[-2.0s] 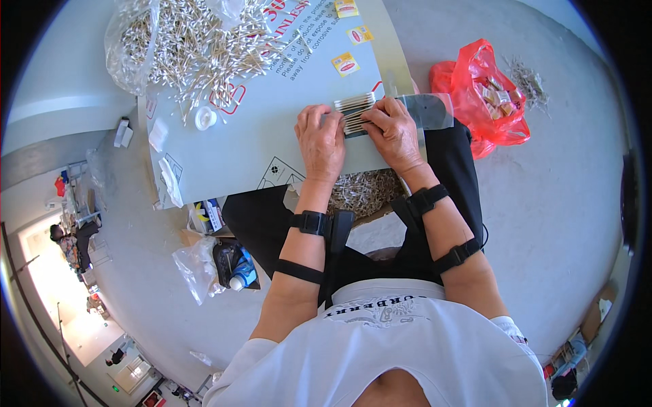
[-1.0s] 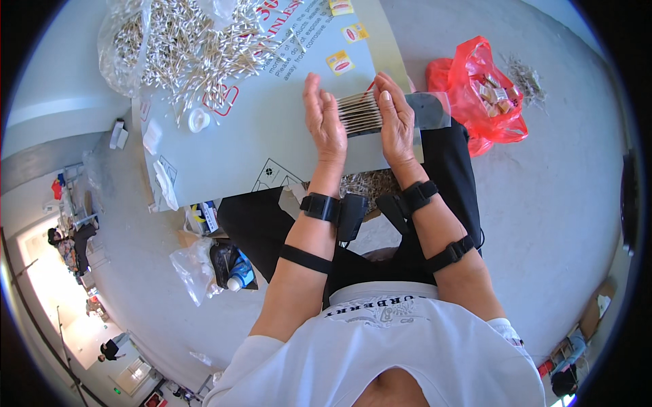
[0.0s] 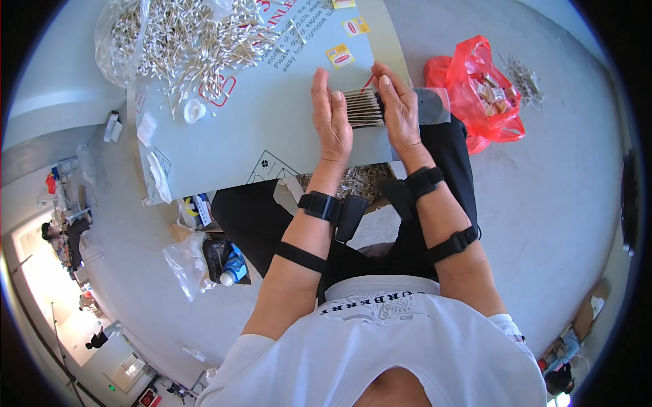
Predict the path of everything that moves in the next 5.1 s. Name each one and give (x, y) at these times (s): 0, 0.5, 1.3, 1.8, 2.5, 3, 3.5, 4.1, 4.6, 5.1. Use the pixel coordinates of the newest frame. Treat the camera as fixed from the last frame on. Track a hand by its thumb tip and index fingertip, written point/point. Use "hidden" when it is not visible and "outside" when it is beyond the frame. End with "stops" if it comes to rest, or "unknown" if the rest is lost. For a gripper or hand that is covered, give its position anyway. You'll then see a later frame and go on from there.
left hand: (335, 91)/(322, 70) (358, 136)/(357, 118) (371, 124)/(366, 117) (368, 118)/(363, 108) (370, 121)/(363, 103) (376, 118)/(360, 86) (368, 117)/(362, 92) (336, 92)/(320, 72) (385, 127)/(357, 85) (348, 105)/(321, 78)
right hand: (384, 76)/(376, 64) (387, 130)/(388, 115) (396, 117)/(397, 114) (394, 112)/(395, 109) (384, 104)/(380, 76) (383, 107)/(370, 84) (384, 112)/(372, 93) (382, 89)/(375, 71) (402, 89)/(387, 74) (393, 88)/(379, 72)

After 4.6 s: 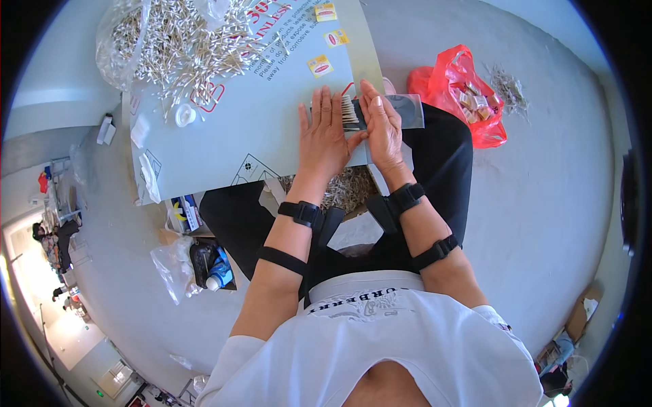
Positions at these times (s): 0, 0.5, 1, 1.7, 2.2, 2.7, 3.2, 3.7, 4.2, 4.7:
row of aligned cotton swabs: (343, 112) (338, 117) (343, 113) (348, 114) (344, 115) (352, 111) (361, 114) (368, 113) stops
small clear plastic pouch: (405, 111) (405, 111) (405, 111) (398, 108) (401, 110) (389, 107) stops
left hand: (363, 133)/(337, 93) (326, 112)/(303, 87) (348, 126)/(335, 94) (361, 136)/(343, 98) (361, 136)/(344, 98) (368, 130)/(342, 95) (378, 138)/(358, 103) (387, 135)/(371, 98) (355, 102)/(338, 78) (345, 100)/(329, 79)
right hand: (377, 96)/(365, 83) (369, 95)/(358, 81) (358, 116)/(353, 89) (383, 114)/(386, 115) (364, 119)/(366, 119) (379, 115)/(387, 114) (378, 113)/(384, 115) (376, 113)/(382, 114) (395, 99)/(392, 109) (389, 103)/(383, 108)

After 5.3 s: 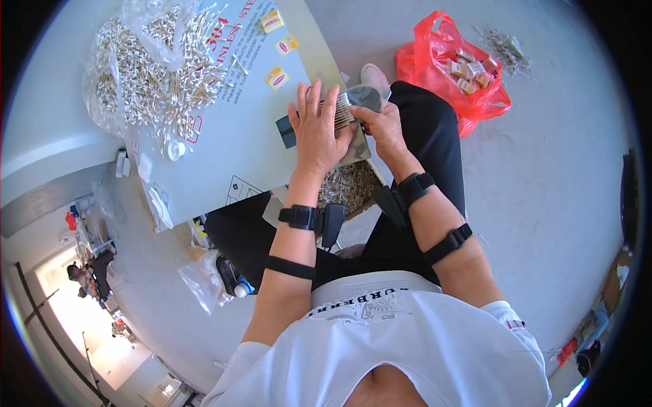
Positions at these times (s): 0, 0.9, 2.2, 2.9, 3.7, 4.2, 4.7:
row of aligned cotton swabs: (336, 111) (331, 112) (338, 111) (341, 110) (349, 107) (342, 112) (350, 112)
yellow paper label: (276, 77) (276, 77) (276, 77) (276, 77) (276, 77) (274, 77) (341, 72)
left hand: (351, 125)/(334, 87) (321, 110)/(304, 87) (329, 107)/(313, 85) (323, 110)/(300, 87) (368, 122)/(338, 86) (274, 84)/(260, 72) (333, 80)/(338, 68)
right hand: (351, 106)/(353, 104) (343, 120)/(349, 109) (356, 124)/(340, 88) (361, 89)/(357, 97) (360, 94)/(356, 99) (356, 102)/(358, 106) (365, 67)/(373, 65)

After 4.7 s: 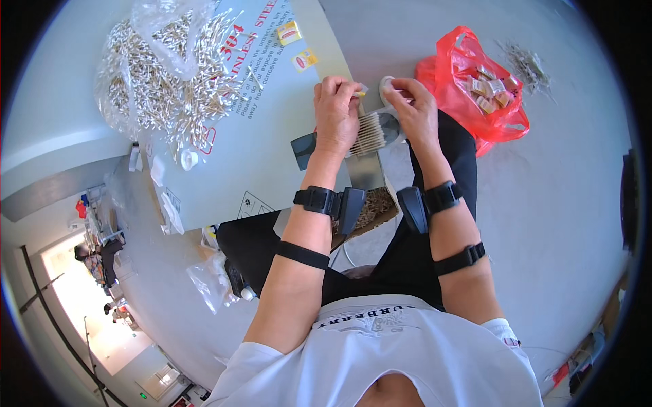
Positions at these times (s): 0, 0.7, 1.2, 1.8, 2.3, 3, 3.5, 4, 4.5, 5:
yellow paper label: (360, 93) (367, 117) (371, 133) (339, 138) (341, 137) (358, 130) (360, 135) stops
left hand: (351, 99)/(357, 86) (364, 110)/(371, 104) (372, 134)/(371, 139) (330, 135)/(327, 144) (332, 135)/(332, 143) (340, 127)/(337, 129) (341, 125)/(339, 131) (363, 148)/(324, 117) (388, 153)/(358, 112) (369, 159)/(327, 127)
right hand: (385, 87)/(393, 84) (370, 110)/(371, 98) (374, 131)/(381, 124) (376, 115)/(381, 119) (374, 117)/(382, 124) (374, 115)/(380, 123) (380, 119)/(390, 129) (373, 110)/(371, 119) (384, 123)/(387, 139) (385, 124)/(391, 139)

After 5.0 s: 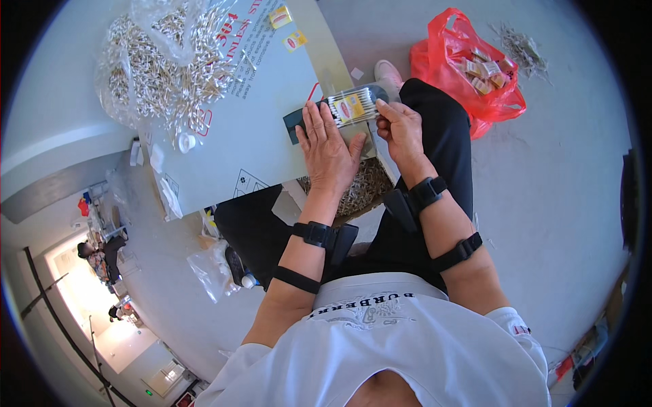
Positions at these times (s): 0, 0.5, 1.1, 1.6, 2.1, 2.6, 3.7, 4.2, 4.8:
left hand: (362, 134)/(319, 104) (373, 137)/(343, 97) (372, 137)/(347, 98) (360, 129)/(321, 97) (361, 129)/(323, 97) (360, 126)/(324, 96) (360, 132)/(334, 103) (372, 138)/(344, 108) (274, 113)/(271, 112)
right hand: (377, 100)/(383, 114) (376, 101)/(384, 115) (373, 106)/(379, 117) (375, 86)/(369, 100) (369, 86)/(364, 98) (371, 87)/(365, 98) (369, 87)/(367, 102) (370, 86)/(366, 99) (373, 97)/(379, 83)

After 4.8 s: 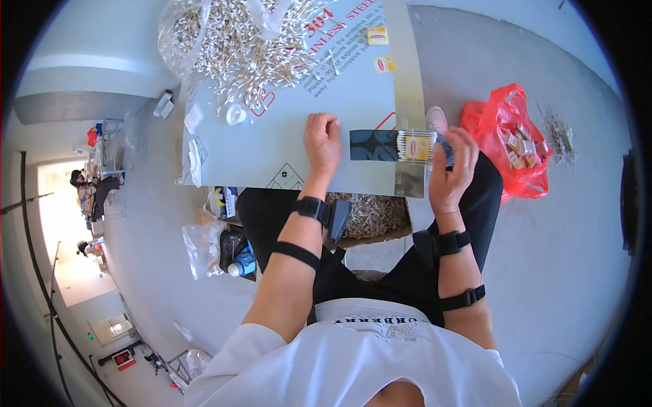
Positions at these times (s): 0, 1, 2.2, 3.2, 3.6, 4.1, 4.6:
small bunch of cotton swabs: hidden (301, 107) (331, 131) (335, 131) (321, 136) (321, 136) (327, 143)
left hand: (335, 121)/(333, 119) (290, 127)/(279, 103) (304, 129)/(310, 113) (284, 127)/(281, 116) (284, 125)/(282, 123) stops
right hand: (439, 145)/(449, 135) (344, 123)/(334, 93) (354, 117)/(355, 109) (337, 135)/(341, 114) (315, 113)/(313, 109) (344, 115)/(349, 105) (335, 144)/(335, 139)

